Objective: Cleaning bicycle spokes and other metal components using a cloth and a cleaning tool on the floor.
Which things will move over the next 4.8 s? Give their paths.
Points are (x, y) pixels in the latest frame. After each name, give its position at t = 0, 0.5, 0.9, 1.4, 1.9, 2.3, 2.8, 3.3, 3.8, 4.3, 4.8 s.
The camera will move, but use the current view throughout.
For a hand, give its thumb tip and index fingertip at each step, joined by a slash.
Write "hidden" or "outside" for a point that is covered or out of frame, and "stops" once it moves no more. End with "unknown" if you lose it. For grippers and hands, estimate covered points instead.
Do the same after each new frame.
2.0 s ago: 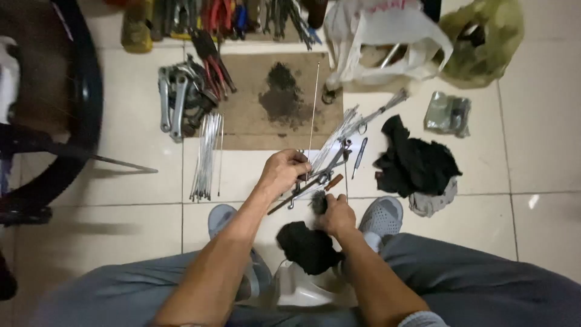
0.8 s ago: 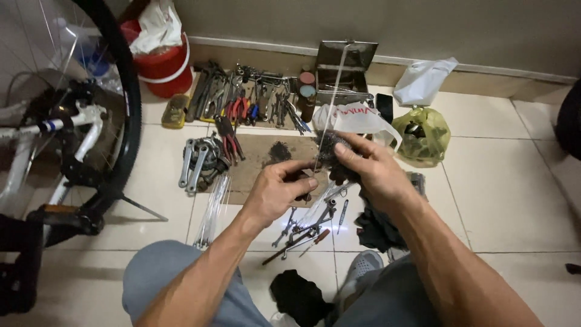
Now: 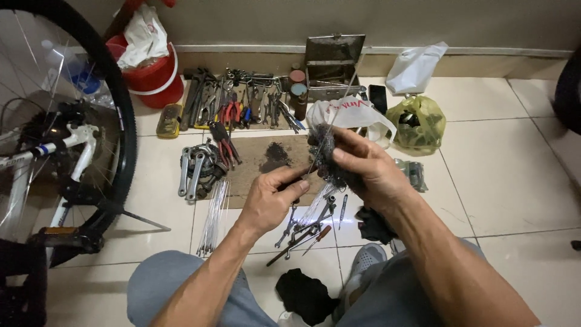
silver bicycle spoke: (334, 118) (342, 131) (344, 139) (342, 145) (343, 141) (344, 140) (339, 144) (339, 139) (342, 149) stops
steel wool scrubber: (329, 156) (333, 168) (360, 138) (365, 136) (355, 150) (365, 139) (359, 140) (338, 163) (377, 128) (334, 170) (356, 152)
left hand: (310, 182)/(314, 171) (316, 182)/(319, 177) (312, 190)/(316, 186) (304, 197)/(309, 194) (309, 191)/(314, 188) (307, 190)/(310, 186) (307, 191)/(312, 187) (304, 191)/(308, 187) (308, 193)/(313, 190) (305, 190)/(311, 187) (305, 195)/(310, 191)
right hand: (331, 153)/(322, 128) (320, 156)/(319, 147) (354, 120)/(348, 114) (358, 110)/(352, 109) (345, 132)/(343, 127) (356, 115)/(354, 114) (351, 117)/(352, 117) (327, 147)/(329, 141) (369, 104)/(368, 102) (322, 156)/(327, 149) (345, 131)/(348, 128)

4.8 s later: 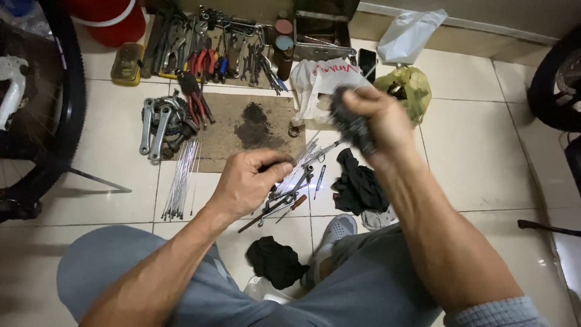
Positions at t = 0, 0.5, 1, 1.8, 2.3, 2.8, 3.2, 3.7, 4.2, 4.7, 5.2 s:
silver bicycle spoke: (334, 111) (320, 106) (292, 96) (278, 93) (306, 111) (328, 103) (325, 101) (324, 105) (308, 100) (313, 123) (309, 133)
steel wool scrubber: (351, 121) (314, 153) (294, 163) (286, 169) (319, 114) (349, 98) (331, 113) (364, 82) (323, 115) (345, 111) (323, 127)
left hand: (289, 165)/(295, 161) (297, 125)/(297, 137) (295, 93)/(300, 88) (282, 83)/(285, 74) (279, 90)/(290, 118) (294, 150)/(301, 145) (294, 150)/(295, 144) (287, 157)/(295, 147) (283, 154)/(289, 144) (296, 169)/(300, 161) (301, 172)/(303, 168)
right hand: (344, 95)/(344, 91) (296, 137)/(300, 134) (281, 157)/(278, 153) (268, 164)/(268, 157) (307, 98)/(312, 90) (342, 71)/(342, 67) (321, 91)/(323, 88) (361, 58)/(366, 49) (316, 104)/(312, 87) (346, 99)/(341, 83) (330, 115)/(318, 101)

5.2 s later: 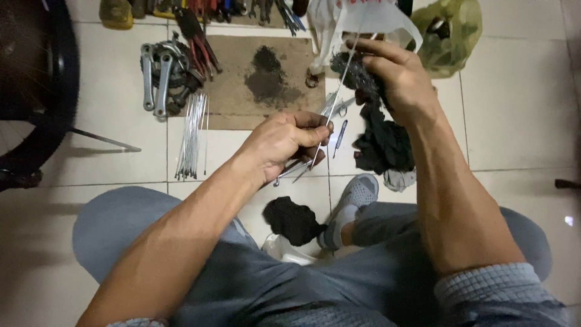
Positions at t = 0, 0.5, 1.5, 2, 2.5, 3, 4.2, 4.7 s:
silver bicycle spoke: (340, 86) (331, 100) (319, 78) (321, 84) (293, 87) (279, 78) (276, 64) (308, 63)
steel wool scrubber: (358, 77) (352, 101) (356, 94) (351, 105) (330, 133) (322, 170) (315, 210) (315, 210)
black wiping cloth: (292, 220) (292, 220) (292, 220) (292, 220) (292, 220) (292, 220) (314, 172) (310, 170)
left hand: (330, 135)/(331, 130) (320, 133)/(324, 131) (312, 117)/(316, 105) (320, 108)/(317, 93) (292, 80)/(296, 84) (278, 69)/(282, 73) (283, 67)/(279, 63) (318, 102)/(309, 99)
right hand: (368, 62)/(352, 43) (344, 80)/(333, 72) (328, 107)/(314, 101) (318, 121)/(312, 114) (315, 141)/(309, 137) (315, 180)/(315, 166) (339, 151)/(333, 136) (298, 139)/(306, 123)

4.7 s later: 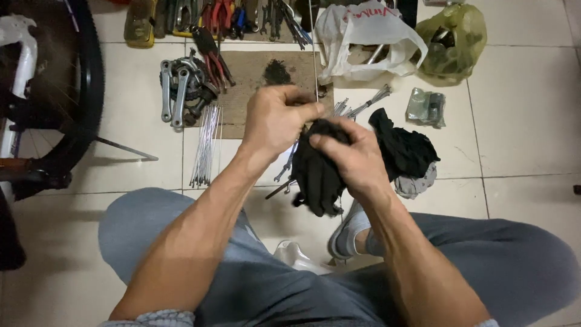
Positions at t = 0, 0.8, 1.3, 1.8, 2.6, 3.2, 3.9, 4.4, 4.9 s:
silver bicycle spoke: (315, 68) (322, 68) (300, 65) (364, 79) (382, 73) (355, 77) (350, 101) (349, 99) (294, 104)
black wiping cloth: (319, 169) (332, 175) (329, 181) (345, 147) (357, 147) (320, 160) (355, 124) (394, 84) (330, 158)
left hand: (325, 104)/(317, 102) (330, 99)/(329, 95) (304, 72)/(307, 69) (328, 125)/(345, 116) (321, 143)/(327, 136) (304, 151)/(307, 140) (295, 161)/(299, 152) (294, 164)/(301, 158) (280, 157)/(279, 150)
right hand: (307, 139)/(314, 125) (330, 141)/(330, 136) (326, 153)/(324, 146) (351, 107)/(354, 99) (354, 92)/(351, 93) (311, 117)/(313, 116) (349, 74)/(351, 78) (404, 18)/(399, 29) (310, 121)/(317, 124)

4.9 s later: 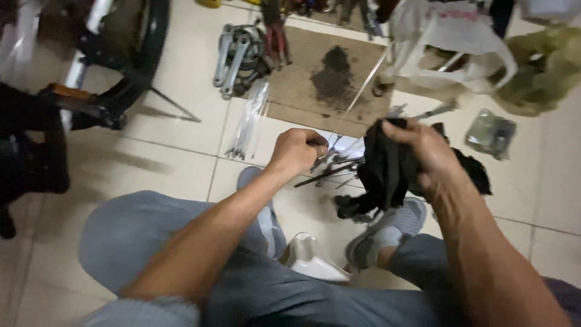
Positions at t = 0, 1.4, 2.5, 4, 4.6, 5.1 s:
silver bicycle spoke: hidden hidden (374, 127) outside outside outside
steel wool scrubber: (350, 209) (350, 209) (344, 200) (549, 51) (516, 56) (473, 60)
black wiping cloth: (387, 165) (312, 217) (322, 227) stops
left hand: (326, 149)/(326, 142) (290, 147)/(288, 147) (348, 149)/(346, 148) (423, 118)/(411, 102) (457, 92)/(446, 74) (457, 69)/(449, 41)
right hand: (374, 121)/(377, 125) (311, 220)/(318, 206) (348, 203)/(353, 200) outside (550, 5)/outside outside

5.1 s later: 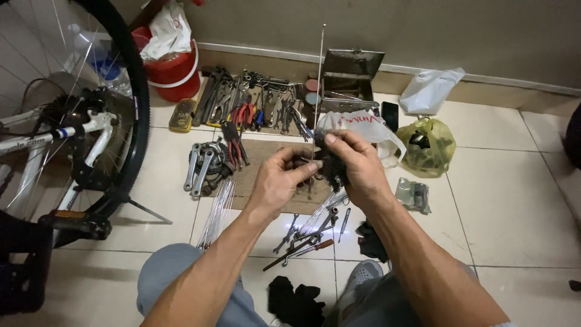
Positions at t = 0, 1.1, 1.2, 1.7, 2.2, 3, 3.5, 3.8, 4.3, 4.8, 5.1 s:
silver bicycle spoke: (318, 100) (348, 155) (347, 152) (350, 152) (344, 147) (350, 151) (351, 162) (349, 157) (350, 159) (325, 194) (332, 183)
steel wool scrubber: (330, 162) (374, 154) (354, 173) (396, 141) (338, 197) (357, 178) (397, 142) (354, 176) (393, 143) (358, 166) (372, 159)
left hand: (320, 168)/(315, 155) (317, 204)/(321, 193) (318, 199)/(320, 185) (311, 206)/(315, 194) (309, 197)/(313, 186) (311, 201)/(316, 193) (312, 211)/(318, 201) (316, 202)/(318, 192) (317, 210)/(319, 200) (331, 182)/(330, 178) (323, 205)/(323, 197)
right hand: (326, 137)/(323, 132) (358, 129)/(359, 128) (333, 152)/(336, 150) (389, 111)/(392, 115) (311, 176)/(317, 178) (336, 157)/(342, 158) (395, 112)/(396, 116) (335, 152)/(338, 151) (386, 110)/(390, 115) (345, 141)/(352, 145) (360, 133)/(364, 135)

